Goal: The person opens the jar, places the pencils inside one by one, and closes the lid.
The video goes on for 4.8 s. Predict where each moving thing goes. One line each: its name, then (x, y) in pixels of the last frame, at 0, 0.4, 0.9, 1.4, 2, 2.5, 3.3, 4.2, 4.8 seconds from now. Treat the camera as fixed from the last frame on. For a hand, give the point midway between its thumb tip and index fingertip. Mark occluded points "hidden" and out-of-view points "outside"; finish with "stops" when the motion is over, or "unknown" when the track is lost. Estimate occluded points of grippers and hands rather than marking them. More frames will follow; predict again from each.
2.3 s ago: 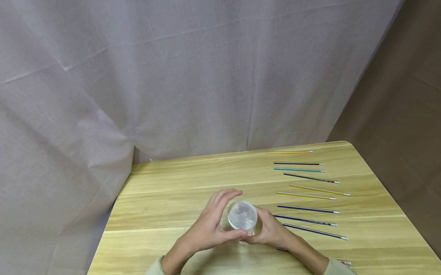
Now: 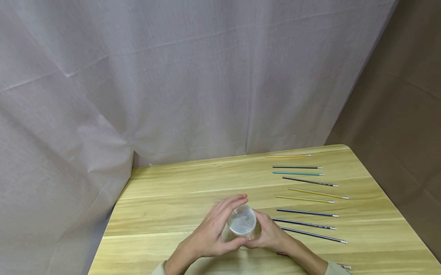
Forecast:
clear round jar lid: (242, 220) (242, 220) (242, 219) (242, 219) (242, 220) (242, 219) (234, 212) (191, 212) (186, 215)
left hand: (253, 219) (253, 218) (253, 217) (254, 217) (253, 219) (253, 219) (245, 211) (200, 206) (197, 212)

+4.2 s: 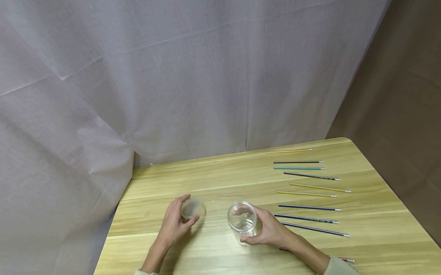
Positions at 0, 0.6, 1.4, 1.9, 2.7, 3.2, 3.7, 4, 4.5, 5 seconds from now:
red striped pencil: (316, 254) (316, 254) (316, 254) (316, 254) (316, 254) (316, 254) (316, 254) (316, 254) (315, 250) (308, 235)
left hand: (202, 205) (199, 210) (199, 207) (218, 200) (249, 216) (253, 219) stops
right hand: (245, 224) (245, 224) (245, 224) (244, 223) (262, 224) (293, 236) (305, 250) (305, 252) (304, 247) (304, 230)

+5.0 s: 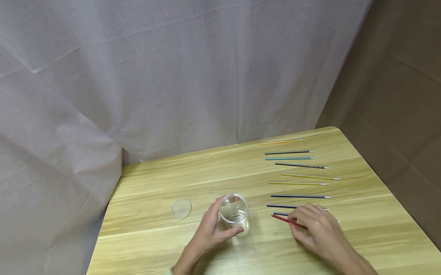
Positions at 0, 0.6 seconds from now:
red striped pencil: (300, 225) (285, 202)
right hand: (296, 220) (292, 198)

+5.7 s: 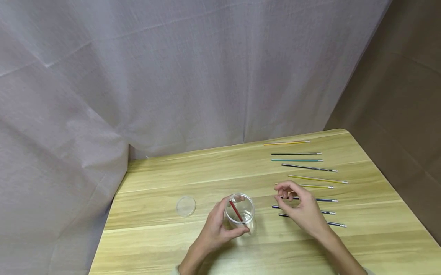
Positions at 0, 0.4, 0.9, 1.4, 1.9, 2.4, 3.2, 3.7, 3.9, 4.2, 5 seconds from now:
dark blue striped pencil: (312, 220) (312, 220) (312, 220) (312, 220) (312, 220) (312, 220) (311, 221) (308, 219) (307, 218) (303, 213) (293, 199)
right hand: (281, 194) (294, 198) (297, 203) (297, 208) (300, 213) (304, 217) (304, 217) (304, 214) (303, 212) (302, 208) (299, 196)

